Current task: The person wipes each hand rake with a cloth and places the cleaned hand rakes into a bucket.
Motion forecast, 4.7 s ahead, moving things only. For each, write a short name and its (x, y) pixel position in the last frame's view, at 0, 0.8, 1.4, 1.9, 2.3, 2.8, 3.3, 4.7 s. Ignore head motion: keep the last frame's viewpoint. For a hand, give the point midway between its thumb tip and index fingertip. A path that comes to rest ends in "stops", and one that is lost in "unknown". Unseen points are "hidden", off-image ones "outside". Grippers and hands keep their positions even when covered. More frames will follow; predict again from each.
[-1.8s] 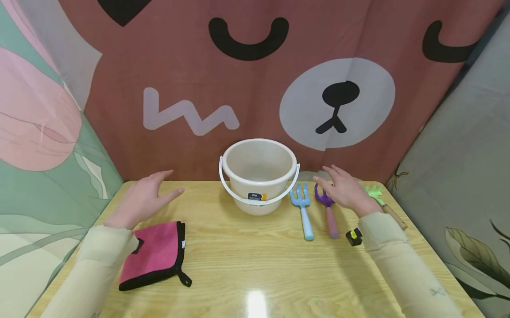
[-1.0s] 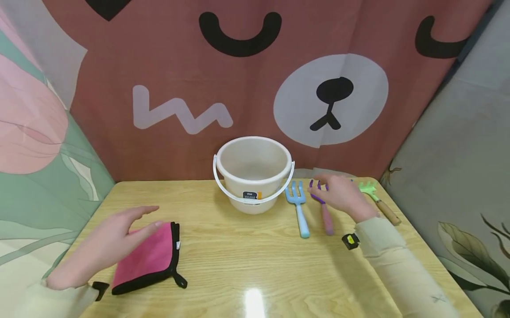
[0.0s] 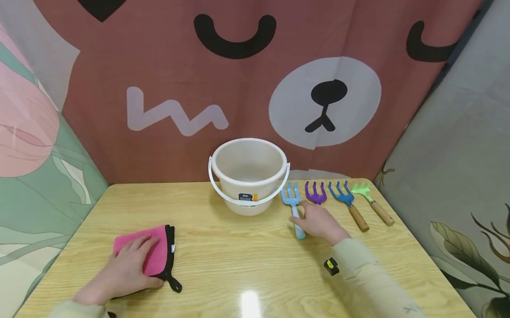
pink cloth with black trim: (153, 254) (149, 241) (153, 224) (158, 221) (162, 218) (167, 218) (168, 217) (172, 203)
light blue hand rake: (294, 208) (294, 208) (294, 209) (296, 204) (300, 200) (304, 190) (314, 179) (288, 181)
left hand: (163, 261) (159, 249) (148, 215) (158, 213) (160, 213) (163, 212) (166, 210) (169, 197)
right hand: (298, 210) (299, 217) (299, 219) (300, 210) (304, 204) (309, 194) (319, 185) (293, 191)

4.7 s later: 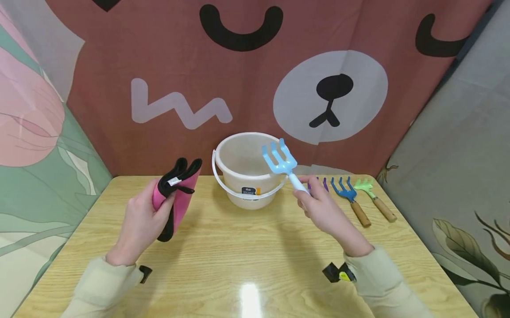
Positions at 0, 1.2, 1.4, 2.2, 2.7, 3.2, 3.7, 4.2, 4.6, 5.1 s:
pink cloth with black trim: (177, 196) (199, 179) (213, 177) (224, 175) (231, 178) (225, 173) (221, 171) (218, 168) (218, 169) (227, 173)
light blue hand rake: (292, 176) (246, 207) (245, 205) (249, 201) (252, 204) (244, 197) (243, 196) (242, 196) (243, 197) (246, 199)
left hand: (173, 190) (198, 174) (213, 180) (231, 191) (237, 195) (227, 183) (222, 182) (215, 174) (216, 175) (230, 187)
right hand: (296, 186) (253, 218) (251, 217) (253, 209) (251, 206) (247, 209) (248, 209) (250, 212) (250, 212) (251, 207)

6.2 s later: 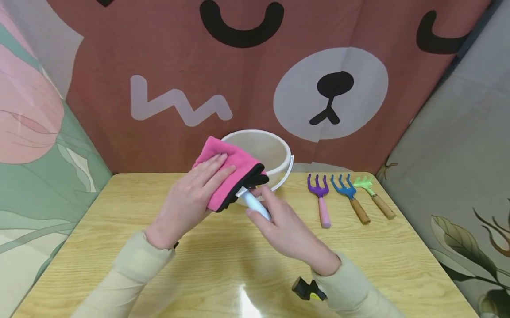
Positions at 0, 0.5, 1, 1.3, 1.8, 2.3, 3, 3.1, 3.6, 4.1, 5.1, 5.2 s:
pink cloth with black trim: (229, 170) (228, 170) (234, 173) (236, 178) (235, 174) (226, 170) (231, 171) (230, 171) (229, 178) (213, 177) (142, 158) (144, 160)
light blue hand rake: (245, 195) (245, 195) (251, 197) (255, 200) (251, 198) (243, 194) (247, 196) (246, 195) (249, 198) (245, 190) (248, 184) (248, 184)
left hand: (231, 180) (232, 182) (239, 185) (244, 191) (237, 183) (227, 174) (235, 184) (235, 184) (232, 190) (211, 175) (133, 152) (135, 153)

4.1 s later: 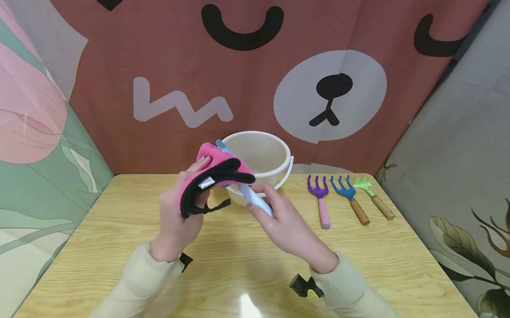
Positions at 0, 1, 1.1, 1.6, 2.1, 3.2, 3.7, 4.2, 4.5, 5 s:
pink cloth with black trim: (214, 176) (144, 158) (146, 159) (165, 170) (198, 180) (223, 185) (234, 192) (230, 189) (220, 183) (206, 176)
light blue hand rake: (245, 189) (248, 183) (247, 183) (242, 187) (233, 194) (238, 192) (240, 190) (239, 189) (237, 191) (234, 194)
left hand: (211, 174) (136, 152) (137, 153) (152, 160) (179, 165) (217, 192) (230, 201) (220, 190) (209, 183) (197, 177)
right hand: (250, 199) (254, 197) (254, 198) (250, 202) (241, 209) (246, 207) (249, 209) (248, 209) (247, 211) (245, 215)

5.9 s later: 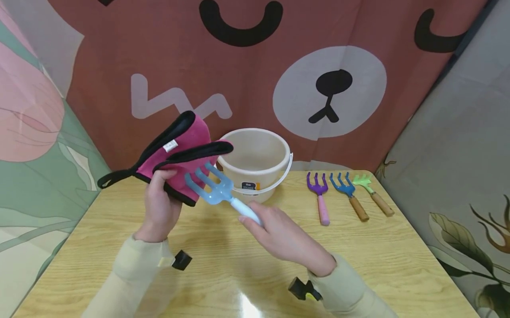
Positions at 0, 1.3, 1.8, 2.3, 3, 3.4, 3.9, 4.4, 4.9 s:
pink cloth with black trim: (179, 159) (221, 171) (230, 174) (221, 171) (196, 162) (186, 160) (190, 165) (186, 164) (192, 159)
light blue hand rake: (233, 201) (236, 184) (237, 181) (234, 184) (233, 190) (233, 195) stops
left hand: (179, 164) (209, 176) (222, 185) (212, 182) (188, 162) (177, 155) (185, 155) (172, 155) (174, 152)
right hand: (245, 221) (243, 208) (245, 205) (243, 207) (244, 213) stops

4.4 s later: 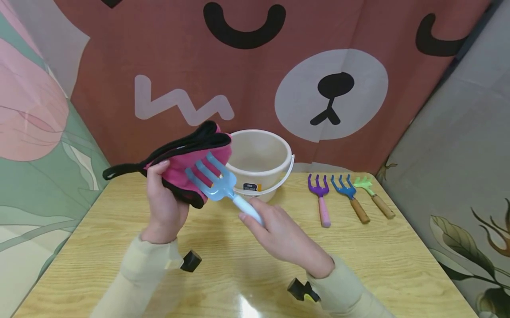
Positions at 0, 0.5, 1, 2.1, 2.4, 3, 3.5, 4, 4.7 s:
pink cloth with black trim: (189, 164) (194, 160) (218, 167) (198, 168) (193, 168) (190, 166) stops
light blue hand rake: (236, 198) (237, 196) (240, 188) (238, 192) (239, 196) (265, 173) (271, 160) (275, 152) (275, 140)
left hand: (175, 155) (177, 152) (203, 164) (193, 162) (185, 161) (176, 160) (172, 160) stops
right hand: (243, 218) (245, 217) (246, 210) (248, 215) (249, 216) (272, 187) (282, 174) (290, 161) (290, 141)

